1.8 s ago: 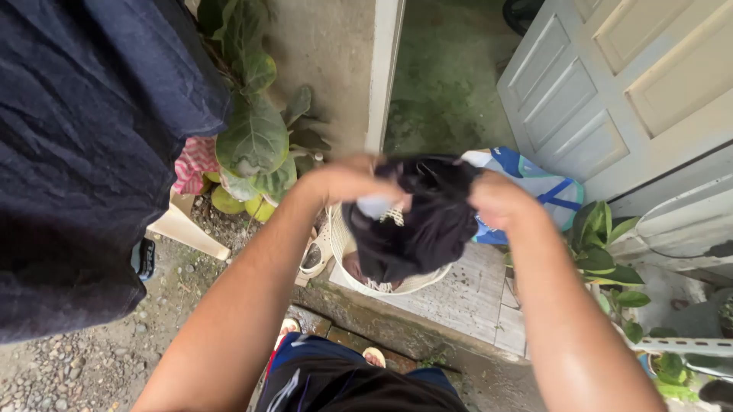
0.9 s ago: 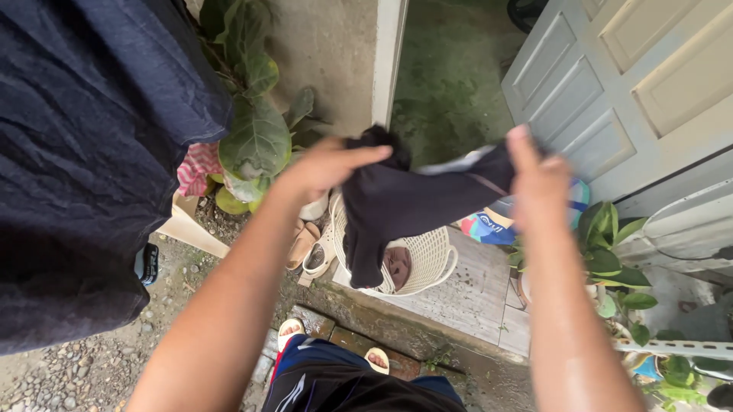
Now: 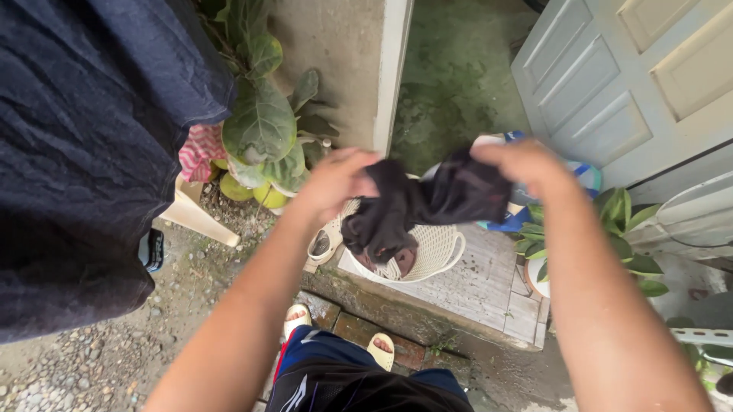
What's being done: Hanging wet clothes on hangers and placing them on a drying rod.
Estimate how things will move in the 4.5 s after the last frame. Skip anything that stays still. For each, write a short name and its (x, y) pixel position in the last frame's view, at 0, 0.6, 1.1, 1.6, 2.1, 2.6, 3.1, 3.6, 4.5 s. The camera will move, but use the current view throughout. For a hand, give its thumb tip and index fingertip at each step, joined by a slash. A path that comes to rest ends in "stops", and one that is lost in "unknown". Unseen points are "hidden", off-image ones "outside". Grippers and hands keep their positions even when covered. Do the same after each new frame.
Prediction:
black athletic shorts: (415, 204) (403, 191) (428, 171) (413, 194) (401, 214) (393, 217) (366, 238) (371, 241) (354, 220)
bunch of white hangers: (389, 269) (389, 269) (389, 269) (389, 269) (389, 269) (389, 269) (389, 269) (385, 268) (371, 251)
left hand: (372, 155)/(372, 151) (393, 155)/(389, 155) (338, 224)/(339, 216) (402, 141)/(421, 131) (418, 149)/(406, 103) (353, 207)/(349, 203) (355, 236)/(349, 227) (358, 240)/(354, 236) (359, 192)/(354, 188)
right hand: (477, 151)/(500, 164) (461, 178)/(458, 185) (510, 104)/(505, 107) (441, 200)/(449, 199) (431, 163)/(436, 152) (432, 216)/(435, 201) (382, 302)/(387, 299) (395, 291)/(396, 292) (472, 290)/(473, 279)

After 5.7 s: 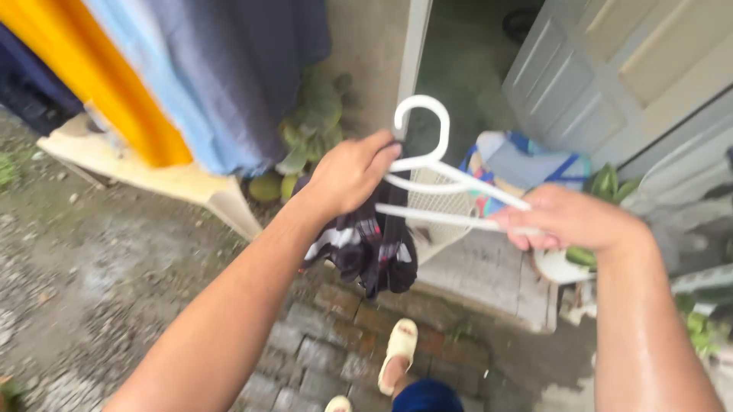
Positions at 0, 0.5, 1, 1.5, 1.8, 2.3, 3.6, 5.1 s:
black athletic shorts: (366, 243) (332, 281) (371, 242) (418, 244) (439, 217) (462, 165) outside outside
white plastic hanger: (435, 189) (437, 187) (358, 170) (443, 155) (452, 152) (499, 52) hidden hidden
left hand: (399, 158)/(400, 153) (374, 157)/(363, 160) (321, 172)/(290, 174) (418, 147)/(381, 148) (416, 158)/(391, 156) (478, 5)/(440, 29) unknown
right hand: (507, 220)/(520, 240) (357, 253)/(382, 246) (501, 170)/(503, 172) (559, 117)/(573, 131) (628, 78)/(645, 94) (604, 69)/(643, 44) unknown

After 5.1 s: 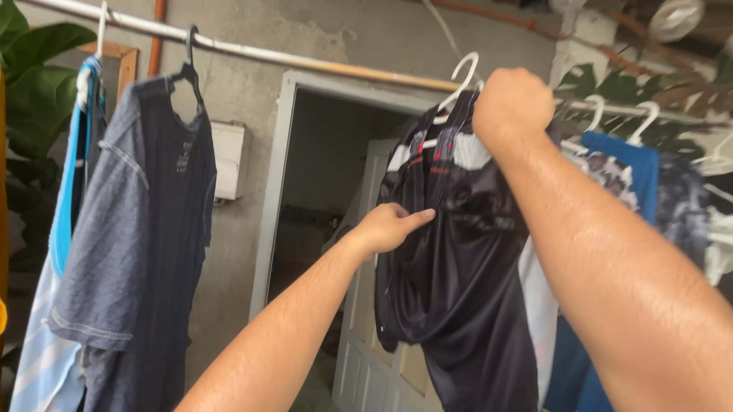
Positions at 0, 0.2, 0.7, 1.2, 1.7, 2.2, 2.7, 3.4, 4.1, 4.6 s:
black athletic shorts: (458, 263) (452, 260) (453, 275) (463, 283) (429, 278) (422, 265) (448, 279) (451, 279) (444, 273) (411, 281)
white plastic hanger: (450, 112) (449, 109) (415, 125) stops
left hand: (429, 216)/(402, 228) (429, 241)/(412, 219) (405, 287)/(398, 261) (387, 242)/(376, 238) (414, 129)/(415, 142) (348, 75)/(353, 110) (427, 231)/(417, 249) (397, 181)/(398, 172) (405, 176)/(395, 177) (371, 130)/(363, 138)
right hand: (493, 108)/(499, 103) (486, 107)/(503, 103) (480, 137)/(514, 102) (460, 254)/(456, 227) (415, 184)/(439, 190) (432, 141)/(445, 133) (418, 192)/(440, 188) (408, 170)/(408, 152) (397, 196)/(411, 174) (409, 158)/(435, 143)

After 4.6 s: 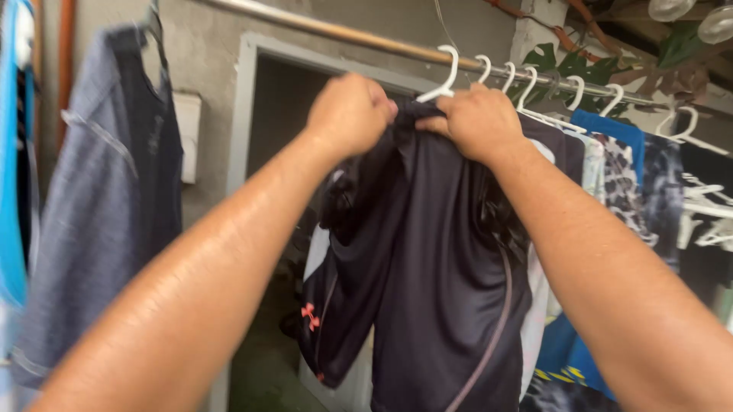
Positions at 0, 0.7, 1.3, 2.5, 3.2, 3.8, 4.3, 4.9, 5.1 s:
black athletic shorts: (418, 252) (432, 243) (443, 249) (448, 250) (457, 256) (439, 250) (441, 251) (448, 254) (447, 249)
left hand: (391, 96)/(379, 104) (411, 118)/(406, 132) (427, 173)/(429, 180) (446, 139)/(445, 129) (471, 127)/(473, 135) (447, 151)/(446, 157) (440, 146)/(444, 152) (437, 137)/(445, 137) (407, 133)/(419, 137)
right hand: (419, 128)/(445, 114) (414, 122)/(424, 108) (443, 155)/(426, 162) (444, 145)/(438, 139) (475, 138)/(478, 116) (462, 151)/(468, 150) (433, 170)/(439, 161) (455, 154)/(458, 153) (503, 137)/(502, 138)

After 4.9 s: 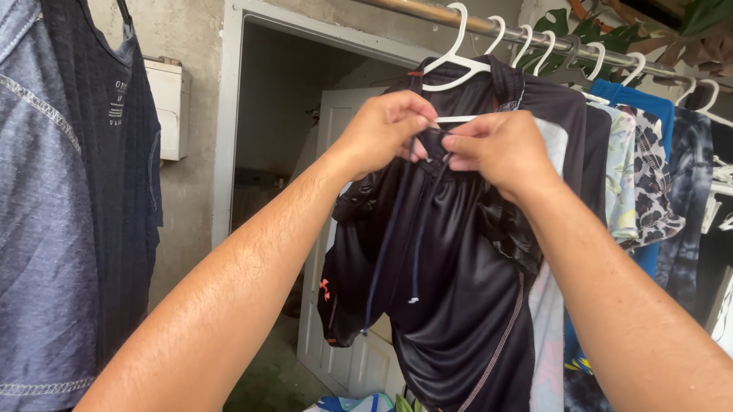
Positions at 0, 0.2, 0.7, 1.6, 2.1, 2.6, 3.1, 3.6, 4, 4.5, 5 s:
black athletic shorts: (441, 246) (440, 241) (441, 242) (454, 236) (456, 240) (460, 240) (446, 240) (446, 243) (457, 243) (457, 236) (461, 237)
left hand: (428, 123)/(436, 123) (397, 119)/(409, 123) (438, 144)/(430, 146) (430, 82)/(433, 100) (462, 110)/(454, 118) (461, 98)/(456, 110) (466, 111)/(454, 126) (424, 146)/(428, 128) (419, 125)/(416, 109) (393, 126)/(383, 128) (443, 180)/(442, 176)
right hand: (447, 142)/(450, 140) (498, 122)/(496, 124) (447, 162)/(489, 154) (453, 73)/(450, 93) (459, 129)/(451, 121) (461, 138)/(470, 100) (467, 136)/(480, 142) (463, 158)/(474, 149) (478, 162)/(481, 163) (474, 177)/(482, 176) (485, 127)/(477, 125)

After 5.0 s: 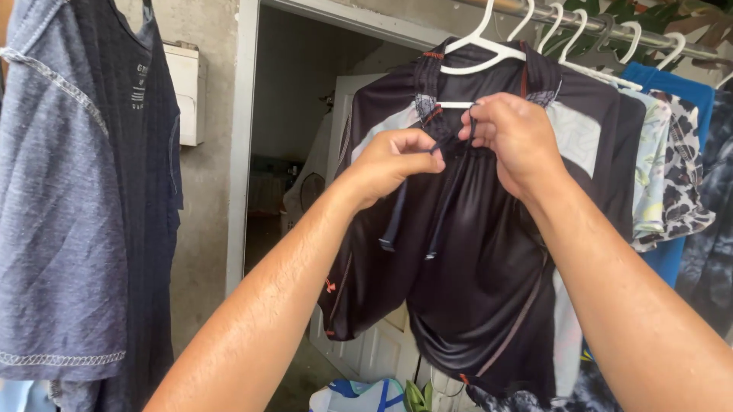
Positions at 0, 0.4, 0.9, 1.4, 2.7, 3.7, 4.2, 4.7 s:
black athletic shorts: (458, 223) (447, 238) (457, 233) (459, 235) (463, 220) hidden hidden hidden
left hand: (439, 165)/(438, 161) (419, 139)/(405, 150) (460, 117)/(451, 113) (457, 108)/(444, 129) (348, 250)/(346, 246) outside outside outside
right hand: (481, 108)/(474, 106) (465, 120)/(461, 121) (446, 129)/(442, 101) (459, 136)/(476, 143) (410, 259)/(417, 251) outside outside outside

